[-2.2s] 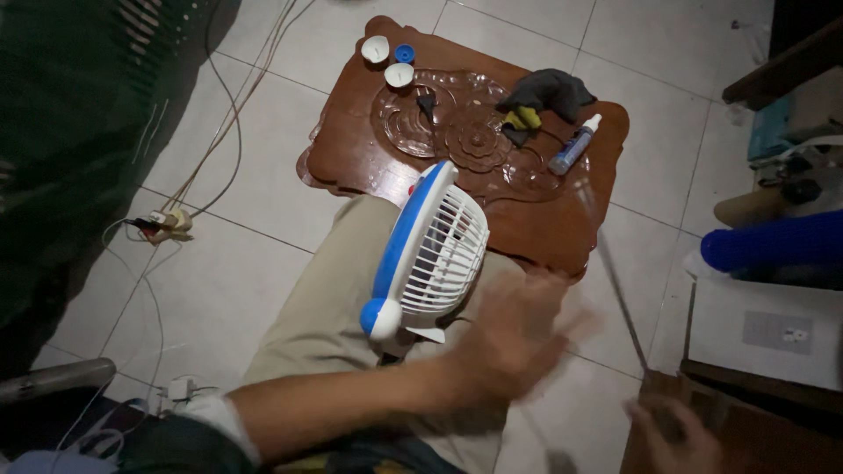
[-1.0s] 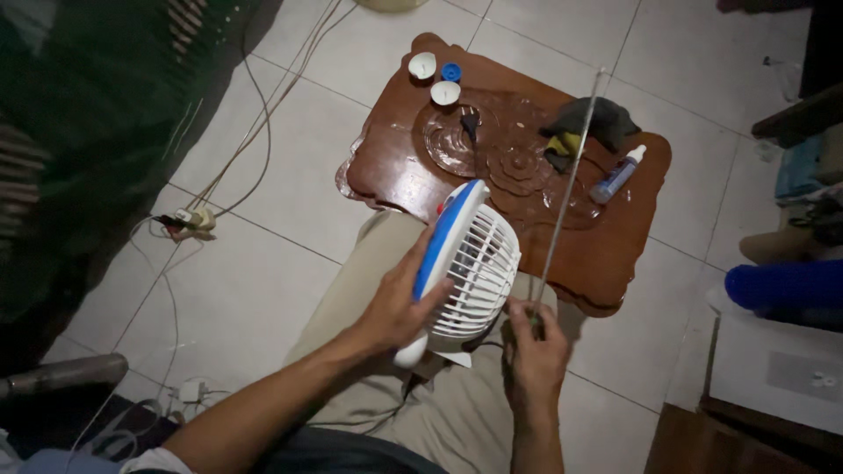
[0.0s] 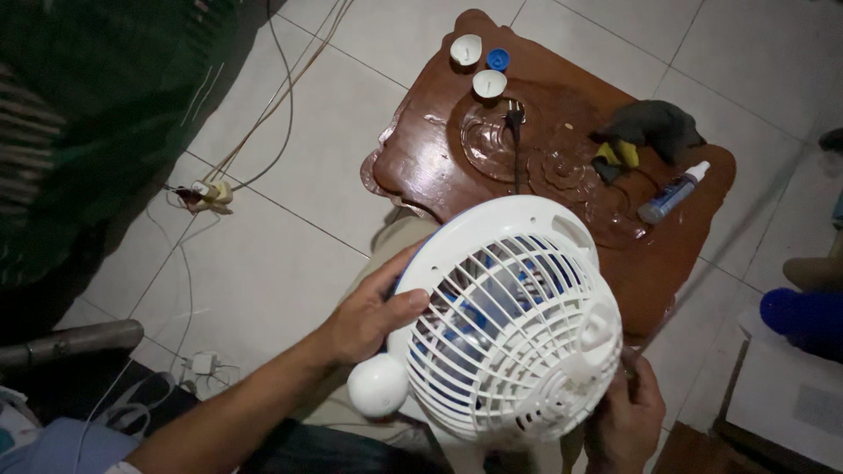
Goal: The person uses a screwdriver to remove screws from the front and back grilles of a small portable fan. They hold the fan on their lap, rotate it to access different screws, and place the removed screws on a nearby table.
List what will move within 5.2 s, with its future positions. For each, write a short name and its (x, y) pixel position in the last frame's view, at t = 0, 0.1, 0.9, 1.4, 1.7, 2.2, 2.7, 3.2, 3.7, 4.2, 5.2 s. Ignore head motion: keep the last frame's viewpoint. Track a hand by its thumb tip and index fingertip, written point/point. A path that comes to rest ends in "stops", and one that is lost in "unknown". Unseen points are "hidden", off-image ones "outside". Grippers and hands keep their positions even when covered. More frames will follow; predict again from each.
blue and white portable fan: (503, 323) (494, 313) (542, 175) (555, 185) (557, 187) (557, 186) (560, 182) (554, 180) (550, 179) (552, 176) (517, 212)
long green-handled screwdriver: (682, 290) (669, 279) (652, 185) (666, 208) (642, 222) (628, 241) (697, 231) (596, 244) (622, 247) (688, 240) (620, 292)
left hand: (422, 296)/(444, 245) (427, 288)/(442, 229) (527, 224)/(564, 174) (578, 255)/(609, 214) (580, 247)/(610, 204) (555, 276)/(603, 200) (556, 275)/(601, 199) (552, 272)/(597, 193) (550, 270)/(595, 193) (551, 269)/(601, 199) (470, 210)/(462, 162)
right hand: (616, 363)/(612, 347) (619, 361)/(605, 350) (588, 260)/(575, 258) (609, 268)/(600, 269) (597, 267)/(586, 264) (580, 299)/(587, 292) (594, 302)/(596, 298) (567, 293)/(571, 284) (586, 296)/(590, 286) (598, 300)/(599, 293) (622, 382)/(616, 356)

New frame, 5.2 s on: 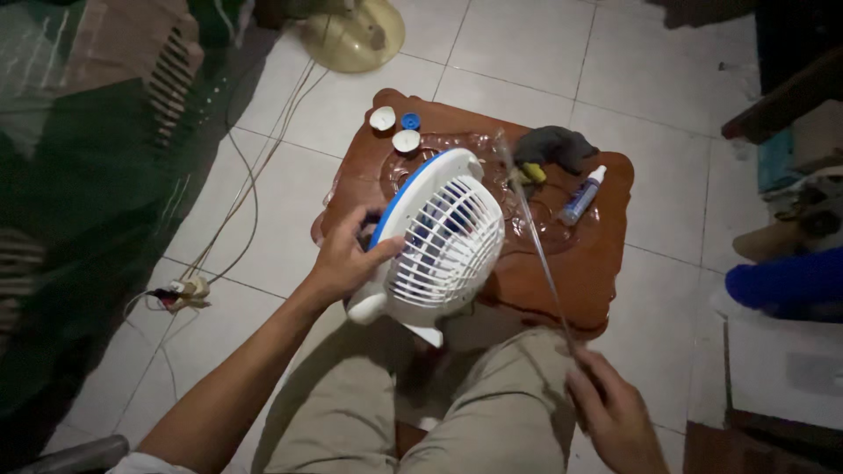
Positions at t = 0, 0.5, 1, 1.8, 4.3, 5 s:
blue and white portable fan: (435, 240) (426, 281) (423, 295) (425, 309) (406, 309) (406, 309)
long green-handled screwdriver: (553, 292) (528, 374) (526, 375) (540, 355) (542, 314) (548, 297)
left hand: (400, 247)/(391, 213) (396, 276)/(396, 252) (386, 289)/(391, 269) (391, 297)/(398, 280) (596, 332)/(600, 324) (580, 310)/(584, 297)
right hand: (573, 370)/(567, 350) (582, 446)/(573, 412) (582, 446)/(569, 407) (624, 421)/(607, 386) (783, 337)/(822, 278) (766, 324)/(784, 267)

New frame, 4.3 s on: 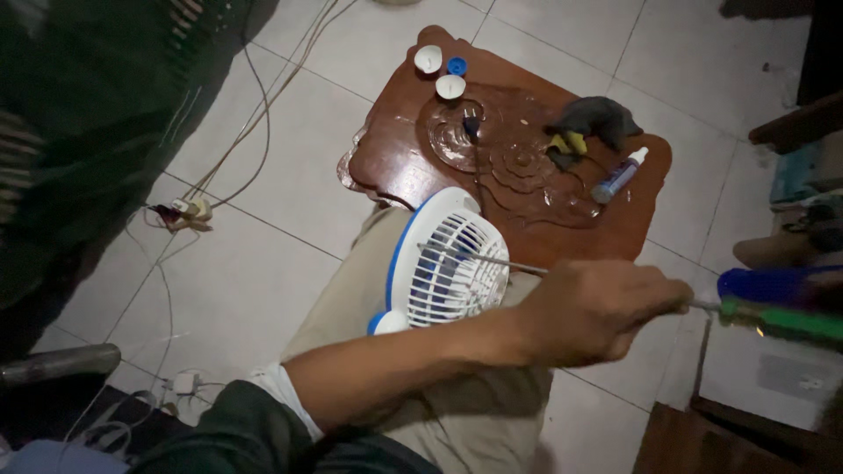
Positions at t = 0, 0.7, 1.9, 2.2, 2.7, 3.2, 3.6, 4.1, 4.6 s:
long green-handled screwdriver: (613, 286) (627, 271) (630, 267) (635, 274) (635, 274) (633, 281) (634, 272) (628, 283) (634, 287)
left hand: (674, 312)/(680, 304) (664, 288)/(675, 276) (668, 283)/(682, 276) (674, 299)/(685, 280) (666, 308)/(671, 281) (646, 298)/(659, 283) (621, 287)/(636, 274) (613, 299)/(630, 285) (615, 302)/(631, 284)

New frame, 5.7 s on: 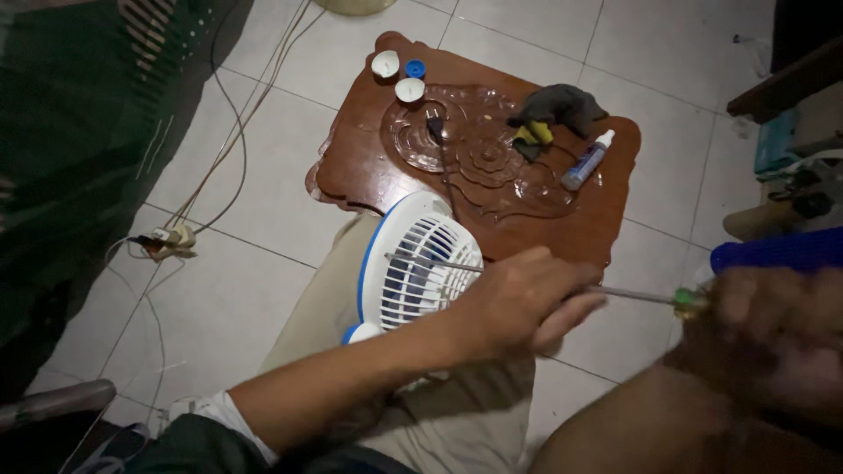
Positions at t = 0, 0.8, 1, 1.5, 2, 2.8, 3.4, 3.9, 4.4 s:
blue and white portable fan: (416, 270) (416, 270) (416, 270) (416, 270) (416, 270) (428, 301) (438, 309) (446, 255) (425, 214)
long green-handled screwdriver: (590, 288) (586, 299) (584, 300) (567, 293) (580, 331) (532, 270) (563, 255) (556, 184) (513, 158)
left hand: (586, 306)/(586, 288) (555, 302)/(565, 292) (554, 304)/(564, 290) (545, 299)/(554, 286) (563, 340)/(587, 326) (403, 305)/(384, 274) (377, 256)/(400, 259) (391, 206)/(410, 213) (386, 159)/(396, 180)
right hand: outside/(815, 300) (838, 311)/(761, 301) outside/(784, 287) (830, 289)/(791, 266) (705, 364)/(677, 353) (514, 331)/(505, 324) (548, 301)/(537, 296) (538, 247)/(534, 250) (507, 208)/(505, 214)

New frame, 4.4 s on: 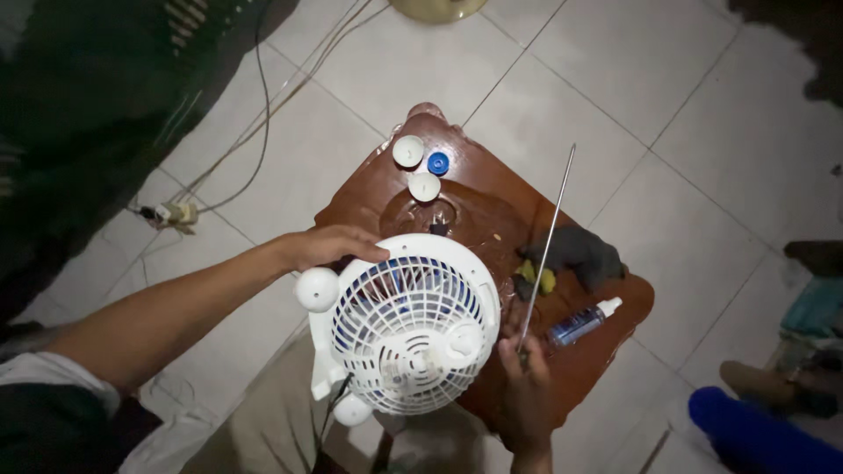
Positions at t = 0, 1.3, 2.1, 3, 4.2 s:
blue and white portable fan: (411, 325) (397, 298) (409, 303) (434, 319) (449, 328)
long green-handled screwdriver: (537, 283) (515, 366) (558, 344) (576, 350) (587, 362)
left hand: (386, 254)/(394, 269) (368, 269)/(373, 273) (378, 279)/(377, 277) (403, 296)/(388, 277) (419, 307)/(399, 278)
right hand: (505, 344)/(502, 346) (580, 428)/(558, 394) (625, 360)/(626, 396) (640, 390)/(635, 364) (656, 416)/(657, 391)

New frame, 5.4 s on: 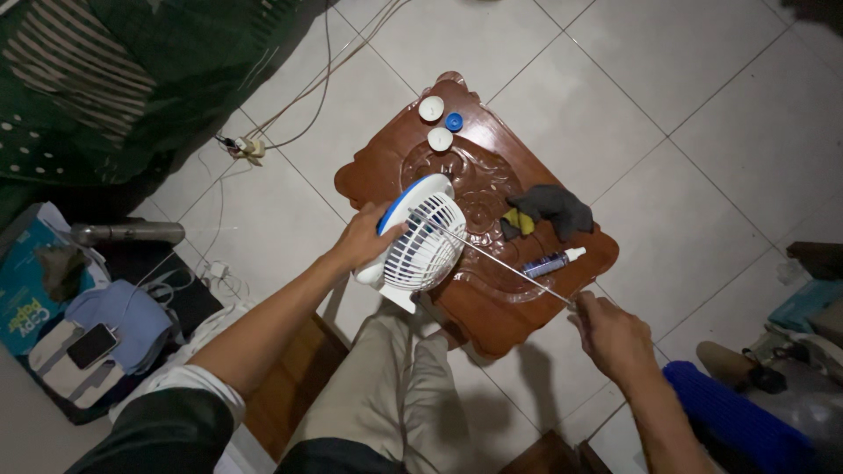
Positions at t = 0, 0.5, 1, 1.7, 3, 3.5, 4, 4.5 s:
blue and white portable fan: (419, 240) (416, 242) (420, 244) (429, 244) (456, 242) (462, 238) (466, 238) (456, 251)
long green-handled screwdriver: (529, 280) (531, 275) (541, 276) (542, 278) (552, 289) (533, 298) (524, 299) (493, 293)
left hand: (403, 229)/(395, 208) (407, 234)/(398, 207) (412, 238)/(399, 210) (423, 241)/(409, 212) (465, 259)/(445, 228) (466, 260)/(454, 228) (469, 262)/(458, 229) (471, 311)/(479, 282)
right hand: (575, 317)/(579, 304) (573, 312)/(584, 302) (584, 308)/(594, 299) (591, 307)/(592, 305) (594, 315)/(597, 305) (570, 320)/(571, 315) (558, 337)/(558, 331) (497, 338)/(498, 327)

